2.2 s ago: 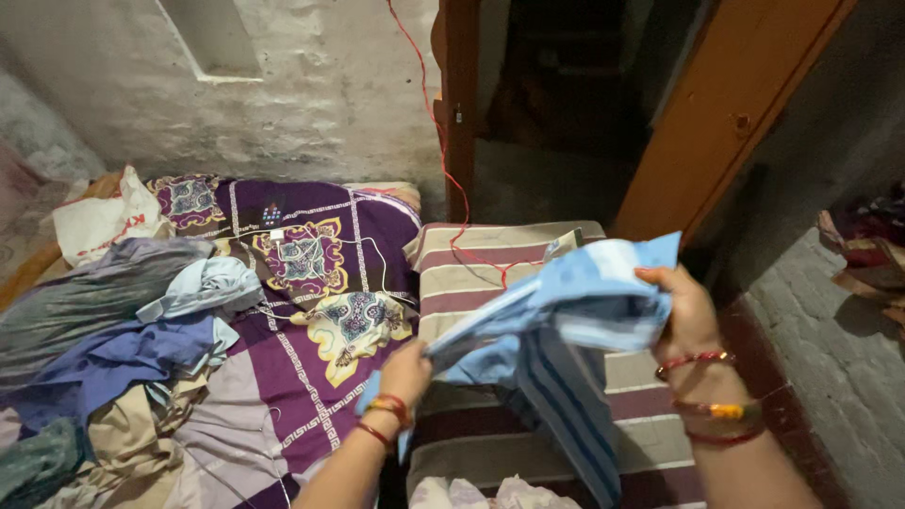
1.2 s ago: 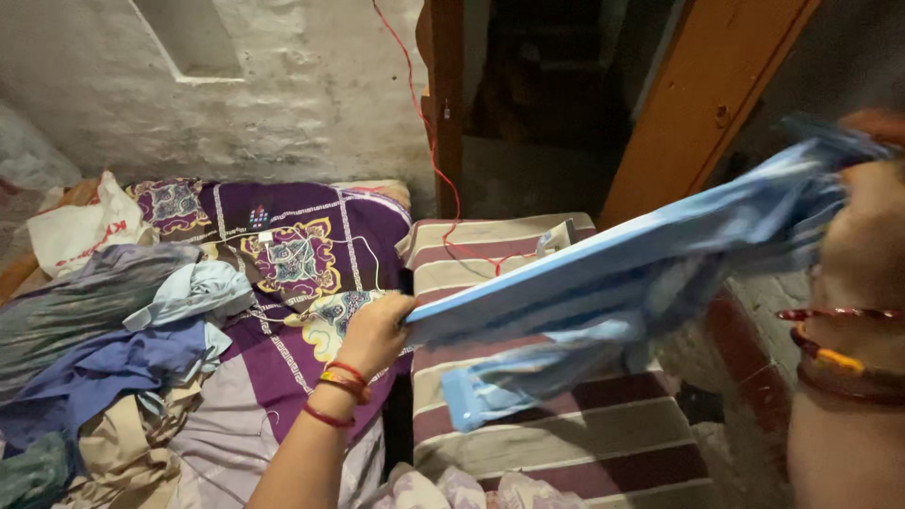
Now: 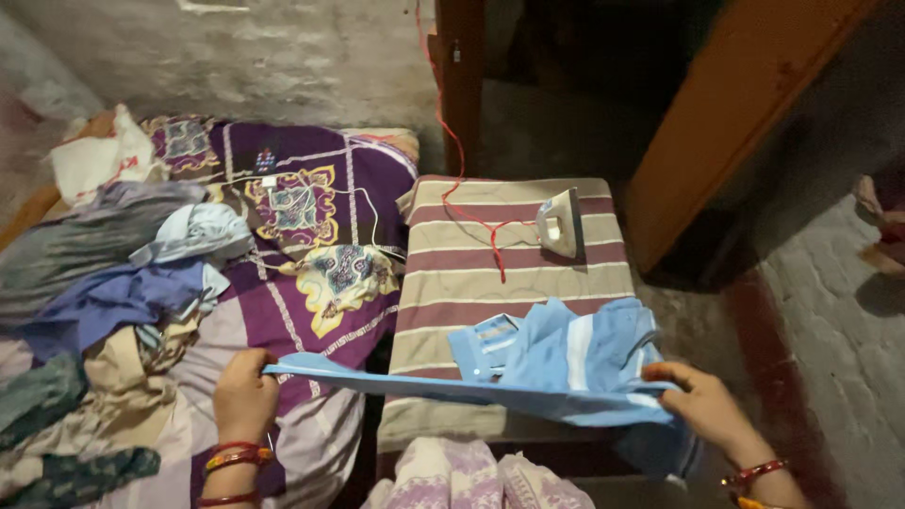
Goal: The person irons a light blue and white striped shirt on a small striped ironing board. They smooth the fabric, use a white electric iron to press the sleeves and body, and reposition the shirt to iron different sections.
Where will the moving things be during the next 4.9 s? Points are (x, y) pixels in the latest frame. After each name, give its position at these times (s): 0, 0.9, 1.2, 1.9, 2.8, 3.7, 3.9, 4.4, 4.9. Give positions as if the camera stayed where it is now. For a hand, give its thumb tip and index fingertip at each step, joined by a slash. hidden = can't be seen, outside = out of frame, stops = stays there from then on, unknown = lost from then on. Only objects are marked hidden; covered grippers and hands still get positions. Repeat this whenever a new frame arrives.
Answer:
light blue and white striped shirt: (580, 370) (718, 279) (703, 283) (592, 328) (603, 340) (576, 353) (578, 352) (558, 353) (572, 361)
left hand: (265, 367)/(270, 356) (363, 387)/(368, 367) (364, 444)/(365, 427) (332, 428)/(329, 419) (408, 366)/(402, 350) (398, 277)/(394, 268) (413, 289)/(394, 285) (447, 366)/(424, 338) (440, 356)/(419, 330)
right hand: (667, 396)/(647, 371) (822, 238)/(815, 218) (839, 133)/(831, 109) (703, 318)/(694, 300) (680, 456)/(687, 416) (677, 491)/(669, 434) (618, 475)/(623, 435) (579, 337)/(580, 313) (643, 308)/(657, 286)

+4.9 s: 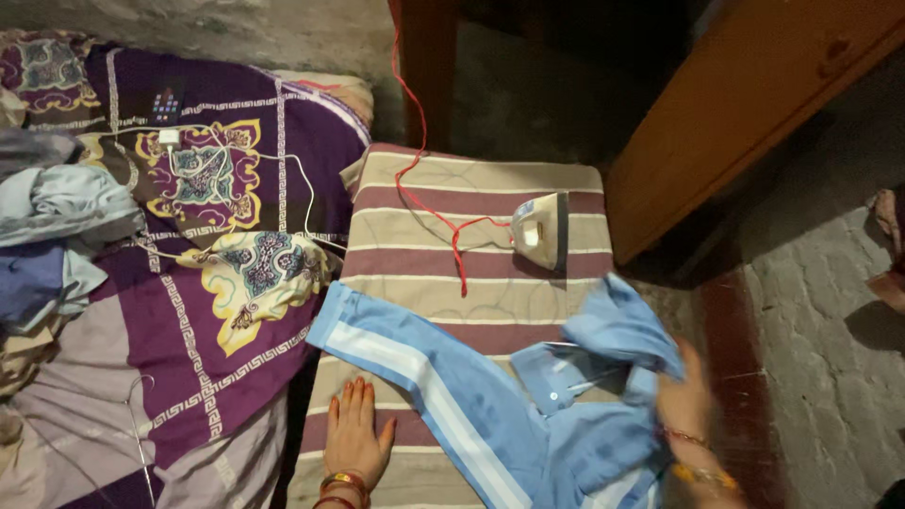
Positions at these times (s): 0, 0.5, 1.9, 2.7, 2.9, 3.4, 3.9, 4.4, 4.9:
light blue and white striped shirt: (559, 417) (533, 454) (575, 477) stops
white electric iron: (540, 232) (540, 232) (540, 232) (552, 245) (568, 232) (501, 236) outside outside outside
red power cord: (402, 177) (402, 177) (402, 177) (402, 177) (400, 180) (385, 244) (518, 317) (520, 344) (325, 306)
left hand: (392, 419)/(366, 381) (391, 418)/(366, 380) (380, 393)/(374, 387) (370, 381)/(365, 383) (370, 391)/(362, 384) (379, 420)/(358, 384) (377, 463)/(366, 427) outside outside/(431, 506)
right hand: (661, 376)/(682, 349) (541, 441)/(539, 413) (403, 285)/(410, 263) (515, 241)/(524, 242) (529, 228)/(533, 230) (556, 216)/(535, 205) outside/(583, 490) outside outside

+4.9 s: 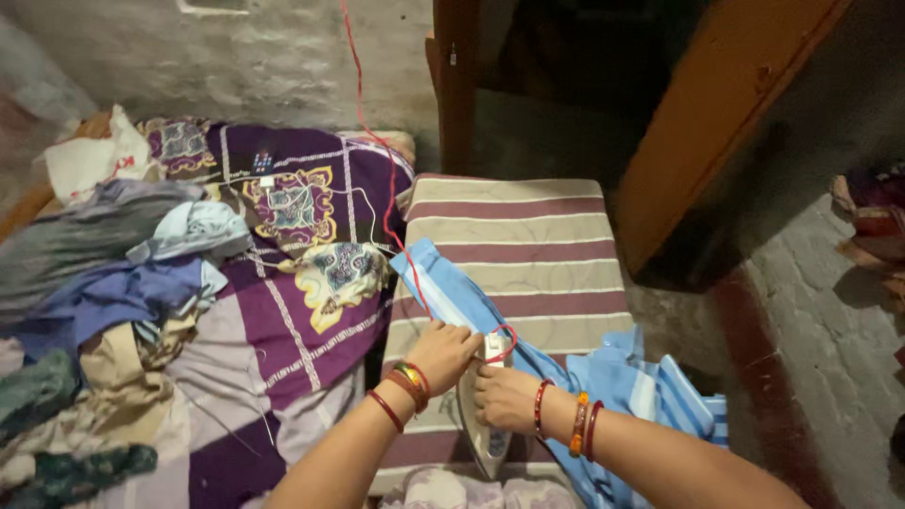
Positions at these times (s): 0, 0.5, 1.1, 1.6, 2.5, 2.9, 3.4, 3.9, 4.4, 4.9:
white electric iron: (488, 403) (458, 352) (466, 323) (467, 327) (449, 314) (446, 304) (450, 308) (448, 310) (480, 312) (482, 334)
red power cord: (396, 240) (348, 225) (361, 229) (360, 229) (400, 215) (410, 236) (404, 220) (228, 244) (271, 266) (230, 240)
left hand: (468, 357)/(478, 342) (380, 284)/(381, 286) (372, 307)/(376, 303) (394, 427)/(403, 415) (377, 266)/(380, 255) (406, 310)/(410, 282) (422, 304)/(429, 295) (268, 290)/(275, 289) (240, 352)/(247, 349) (263, 285)/(266, 288)
right hand: (490, 418)/(494, 415) (475, 378)/(484, 374) (474, 356)/(478, 353) (486, 320)/(484, 321) (456, 309)/(464, 314) (455, 299)/(464, 306) (461, 297)/(470, 303) (461, 297)/(468, 299) (489, 292)/(496, 295) (478, 332)/(482, 324)

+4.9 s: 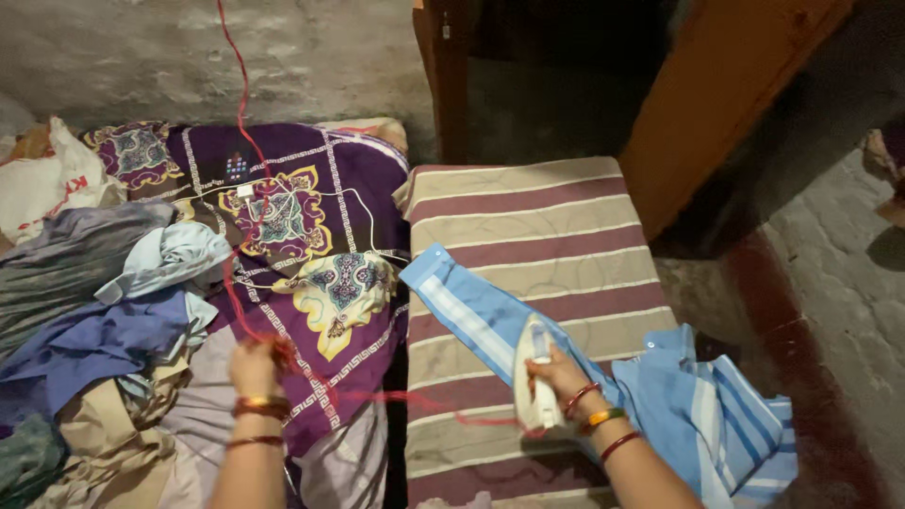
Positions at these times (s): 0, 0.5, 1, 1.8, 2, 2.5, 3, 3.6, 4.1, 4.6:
white electric iron: (536, 373) (503, 364) (471, 313) (489, 303) (511, 339) (490, 354) (447, 308) (532, 356) (526, 402) (561, 389)
red power cord: (233, 290) (434, 278) (405, 254) (401, 256) (400, 249) (383, 249) (376, 234) (387, 246) (396, 246) (391, 240)
left hand: (277, 337)/(281, 339) (477, 471)/(468, 441) (473, 461)/(462, 428) (461, 453)/(455, 424) (461, 454)/(456, 422) (456, 450)/(450, 414) (458, 439)/(449, 418) (458, 447)/(452, 414) stops
right hand: (526, 366)/(529, 356) (506, 335)/(510, 335) (469, 295)/(470, 300) (487, 278)/(488, 284) (512, 318)/(511, 323) (493, 332)/(496, 337) (445, 288)/(448, 292) (537, 338)/(536, 343) (531, 388)/(535, 391) (577, 369)/(575, 373)

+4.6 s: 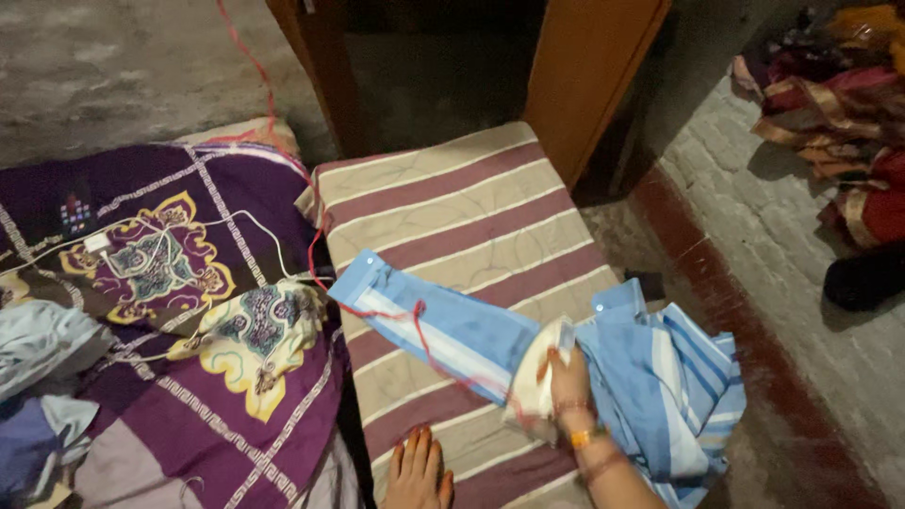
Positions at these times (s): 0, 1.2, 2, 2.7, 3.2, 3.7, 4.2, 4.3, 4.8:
white electric iron: (542, 375) (566, 400) (506, 370) (473, 353) (468, 321) (534, 362) (499, 343) (518, 360) (529, 342)
red power cord: (315, 269) (369, 306) (355, 295) (336, 283) (334, 276) (355, 270) (353, 266) (351, 258) (344, 287)
left hand: (449, 474)/(433, 439) outside/(445, 473) outside/(450, 438) outside/(452, 437) outside/(449, 434) outside/(449, 429) (470, 469)/(446, 392) (458, 462)/(436, 395) (429, 437)/(427, 401)
right hand: (552, 350)/(550, 354) (559, 376)/(565, 373) (511, 369)/(501, 361) (465, 344)/(458, 336) (455, 302)/(458, 297) (528, 344)/(526, 338) (490, 323)/(491, 323) (512, 341)/(514, 340) (526, 324)/(534, 323)

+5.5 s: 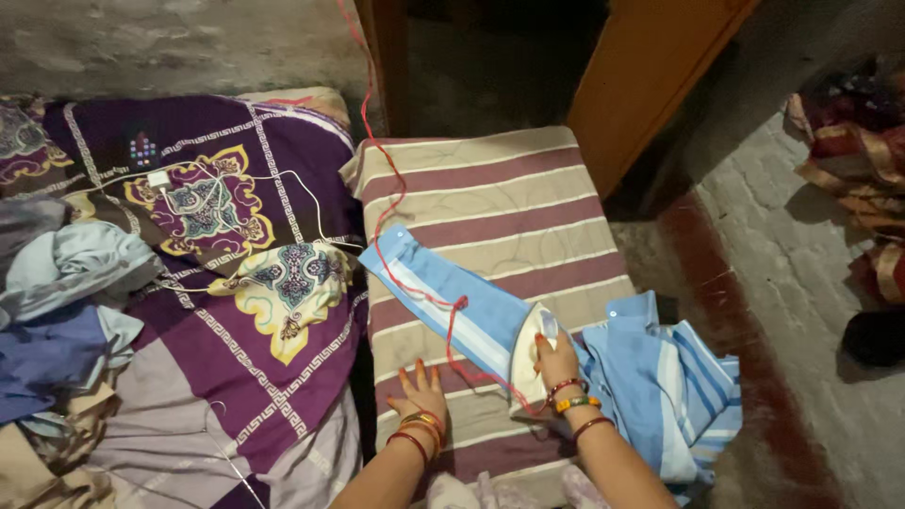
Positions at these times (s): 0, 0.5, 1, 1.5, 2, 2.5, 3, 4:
white electric iron: (536, 359) (500, 352) (513, 350) (483, 296) (452, 324) (457, 302) (546, 374) (526, 321)
red power cord: (382, 254) (368, 251) (382, 233) (368, 240) (351, 240) (328, 228) (387, 241) (375, 236)
left hand: (426, 405)/(429, 368) (426, 405)/(425, 372) (441, 432)/(435, 364) (438, 420)/(435, 367) (439, 401)/(434, 367) (425, 398)/(426, 367) (413, 401)/(425, 360) (410, 407)/(421, 368)
right hand: (538, 340)/(542, 341) (496, 336)/(499, 330) (505, 336)/(512, 323) (471, 279)/(475, 278) (442, 312)/(444, 305) (453, 282)/(456, 273) (547, 357)/(551, 349) (523, 309)/(524, 306)

